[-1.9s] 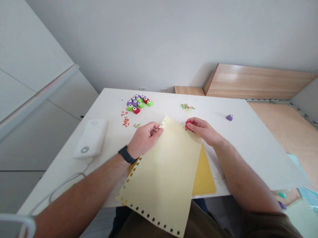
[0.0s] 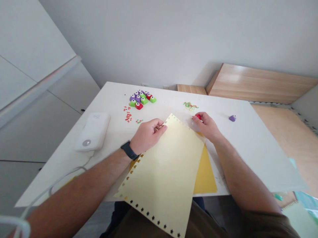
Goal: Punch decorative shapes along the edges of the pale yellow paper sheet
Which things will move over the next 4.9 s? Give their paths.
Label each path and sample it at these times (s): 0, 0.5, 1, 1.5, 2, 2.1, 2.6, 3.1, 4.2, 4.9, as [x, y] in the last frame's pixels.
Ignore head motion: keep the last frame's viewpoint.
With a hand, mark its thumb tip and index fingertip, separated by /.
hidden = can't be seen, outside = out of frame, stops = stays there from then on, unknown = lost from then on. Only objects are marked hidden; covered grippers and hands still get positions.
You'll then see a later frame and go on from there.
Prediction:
red craft punch: [198, 117] [199, 117] [193, 123] [193, 123] [194, 124] [194, 124] [193, 124] stops
right hand: [194, 117]/[195, 118] [195, 117]/[196, 116] [193, 123]/[189, 123] [193, 123]/[190, 122] [194, 122]/[190, 122] [194, 122]/[190, 122] [193, 124]/[189, 123] [192, 124]/[189, 124] [192, 125]/[188, 124] [190, 126]/[187, 124]

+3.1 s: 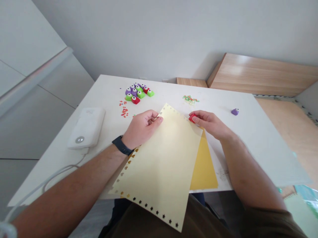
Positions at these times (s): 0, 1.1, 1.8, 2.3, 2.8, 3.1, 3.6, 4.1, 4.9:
right hand: [193, 118]/[189, 118] [192, 120]/[188, 118] [191, 120]/[187, 118] [190, 119]/[187, 118] [191, 120]/[187, 117] [191, 119]/[188, 117] [191, 119]/[188, 117] [191, 120]/[187, 118] [190, 124]/[187, 120]

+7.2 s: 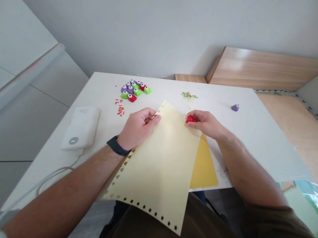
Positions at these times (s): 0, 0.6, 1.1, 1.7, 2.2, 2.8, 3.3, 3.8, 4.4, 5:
red craft punch: [190, 120] [189, 120] [189, 120] [190, 119] [192, 115] [195, 110] [195, 109] [198, 106] [200, 104] [193, 112]
right hand: [187, 125]/[187, 122] [186, 125]/[187, 122] [186, 125]/[186, 121] [187, 124]/[187, 121] [191, 116]/[189, 114] [197, 107]/[193, 110] [195, 105]/[194, 109] [199, 102]/[197, 107] [202, 100]/[199, 104] [195, 111]/[191, 109]

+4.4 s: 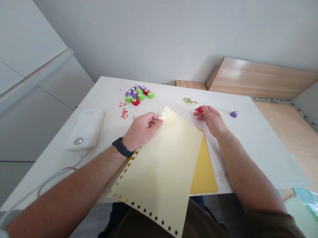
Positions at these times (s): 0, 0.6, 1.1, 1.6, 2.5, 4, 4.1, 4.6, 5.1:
red craft punch: [200, 110] [194, 117] [193, 121] stops
right hand: [203, 106]/[200, 110] [196, 116]/[192, 114] [194, 121]/[190, 122] [194, 124]/[190, 122] [192, 127]/[190, 124] [190, 127]/[190, 125] stops

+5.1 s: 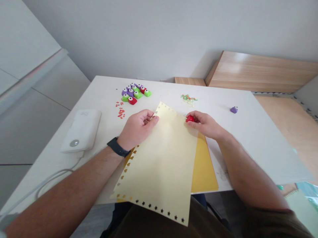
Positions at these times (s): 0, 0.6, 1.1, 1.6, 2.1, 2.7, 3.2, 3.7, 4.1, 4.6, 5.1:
red craft punch: [190, 119] [193, 115] [193, 113] [196, 111] [194, 115] [194, 119] stops
right hand: [188, 124]/[187, 121] [192, 112]/[191, 113] [193, 109]/[193, 112] [194, 108]/[195, 110] [194, 116]/[191, 115] [193, 121]/[190, 119] [193, 121]/[191, 119] [193, 122]/[191, 120] stops

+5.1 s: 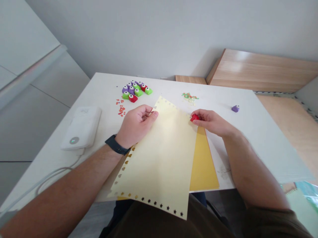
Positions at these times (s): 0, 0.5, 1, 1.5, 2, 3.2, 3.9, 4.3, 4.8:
red craft punch: [195, 118] [194, 118] [194, 117] [193, 117] [192, 117] [196, 110] [196, 109] [196, 113] [198, 112]
right hand: [192, 122]/[191, 120] [192, 121]/[191, 120] [191, 121]/[192, 120] [191, 122]/[190, 119] [190, 122]/[189, 120] [196, 107]/[195, 108] [196, 107]/[195, 108] [196, 113]/[193, 113] [197, 112]/[195, 111]

